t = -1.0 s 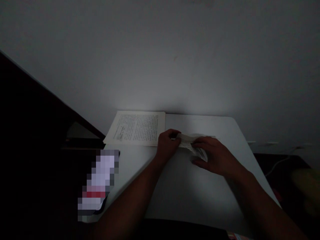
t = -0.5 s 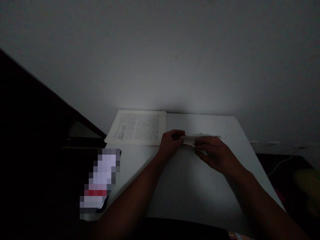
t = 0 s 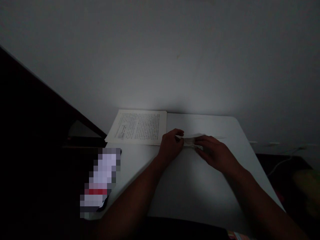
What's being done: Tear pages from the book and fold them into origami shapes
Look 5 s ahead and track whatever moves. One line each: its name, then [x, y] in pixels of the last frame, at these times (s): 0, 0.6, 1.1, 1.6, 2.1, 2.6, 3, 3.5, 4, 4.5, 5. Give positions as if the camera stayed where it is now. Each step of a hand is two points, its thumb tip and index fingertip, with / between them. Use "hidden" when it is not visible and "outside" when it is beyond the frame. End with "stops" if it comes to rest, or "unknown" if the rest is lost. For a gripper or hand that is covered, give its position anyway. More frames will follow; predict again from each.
folded printed book page: [194, 141] [197, 137] [197, 136] [197, 137] [196, 137] [196, 137] [196, 137] [195, 136] [196, 136] [198, 135] [201, 123]
left hand: [181, 140]/[185, 134] [180, 147]/[184, 140] [184, 147]/[187, 142] [181, 146]/[182, 141] [182, 139]/[181, 136] [180, 139]/[183, 132] [187, 144]/[184, 132] [189, 146]/[189, 136] [190, 148]/[192, 139] [194, 144]/[191, 143] [188, 132]/[185, 131]
right hand: [198, 150]/[193, 145] [194, 146]/[189, 140] [193, 147]/[187, 141] [193, 148]/[189, 141] [195, 148]/[192, 139] [195, 149]/[193, 142] [195, 149]/[193, 144] [194, 149]/[192, 144] [195, 149]/[193, 146] [196, 150]/[194, 149] [195, 149]/[195, 150]

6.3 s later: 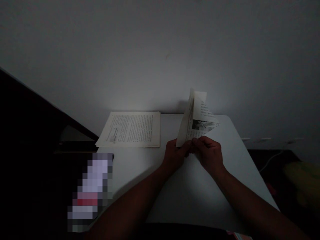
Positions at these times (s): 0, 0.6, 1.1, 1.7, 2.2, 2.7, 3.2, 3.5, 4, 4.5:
folded printed book page: [197, 121] [193, 124] [192, 138] [183, 132] [176, 128] [161, 127] [170, 131] [173, 131] [174, 131] [171, 132]
left hand: [191, 141]/[189, 152] [183, 140]/[181, 147] [175, 141]/[172, 143] [199, 152]/[196, 147] [184, 139]/[182, 152] [174, 132]/[174, 147] [181, 135]/[180, 146] [184, 139]/[185, 149] [190, 144]/[191, 150] [186, 141]/[189, 156]
right hand: [194, 141]/[195, 147] [215, 135]/[207, 137] [206, 132]/[210, 140] [200, 134]/[202, 142] [194, 139]/[192, 139] [199, 142]/[203, 138] [193, 146]/[190, 139] [194, 142]/[194, 140] [196, 141]/[200, 140] [190, 142]/[192, 150]

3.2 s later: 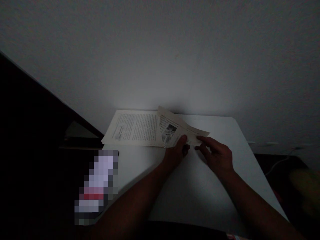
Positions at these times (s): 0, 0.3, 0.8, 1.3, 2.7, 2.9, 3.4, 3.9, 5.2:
folded printed book page: [175, 130] [178, 130] [180, 131] [177, 132] [193, 129] [198, 126] [198, 128] [199, 128] [203, 135]
left hand: [187, 135]/[185, 146] [190, 139]/[191, 150] [196, 144]/[197, 150] [192, 141]/[194, 156] [182, 138]/[179, 136] [173, 127]/[175, 130] [180, 132]/[178, 136] [178, 129]/[171, 135] [179, 134]/[181, 138]
right hand: [199, 147]/[196, 139] [200, 142]/[200, 141] [202, 141]/[206, 141] [196, 142]/[197, 150] [214, 136]/[213, 134] [220, 132]/[223, 137] [217, 136]/[220, 139] [216, 135]/[227, 144] [231, 136]/[229, 135]

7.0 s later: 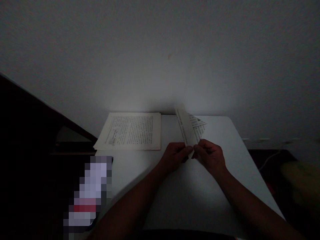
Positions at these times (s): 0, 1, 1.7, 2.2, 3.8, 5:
folded printed book page: [191, 129] [180, 127] [192, 137] [190, 152] [229, 152] [190, 168]
left hand: [193, 148]/[191, 159] [191, 145]/[193, 165] [197, 156]/[187, 167] [174, 131]/[173, 136] [192, 147]/[190, 149] [192, 148]/[190, 149]
right hand: [194, 147]/[197, 154] [190, 150]/[190, 158] [209, 137]/[205, 135] [200, 143]/[200, 145] unknown

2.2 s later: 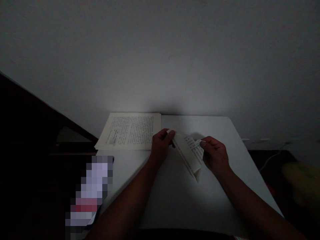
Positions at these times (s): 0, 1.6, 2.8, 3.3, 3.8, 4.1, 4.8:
folded printed book page: [190, 152] [229, 151] [190, 168] [191, 169] [189, 174] [190, 176] [184, 164]
left hand: [175, 131]/[174, 136] [192, 147]/[191, 149] [192, 148]/[190, 149] [192, 148]/[191, 149] [192, 150]/[192, 153] [192, 152]/[192, 155] [183, 139]/[183, 143]

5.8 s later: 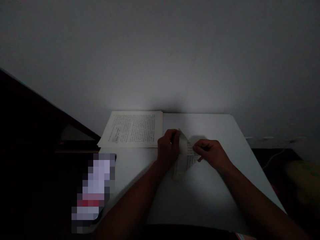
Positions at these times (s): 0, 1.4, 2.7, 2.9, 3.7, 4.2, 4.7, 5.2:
folded printed book page: [185, 155] [179, 134] [191, 151] [190, 151] [191, 151] [191, 150] [189, 149] [186, 146]
right hand: [192, 148]/[195, 153] [193, 154]/[191, 153] [195, 161]/[198, 163] [194, 159]/[198, 162] [194, 156]/[191, 145] [192, 152]/[186, 141] [190, 150]/[186, 139] [188, 146]/[185, 136]

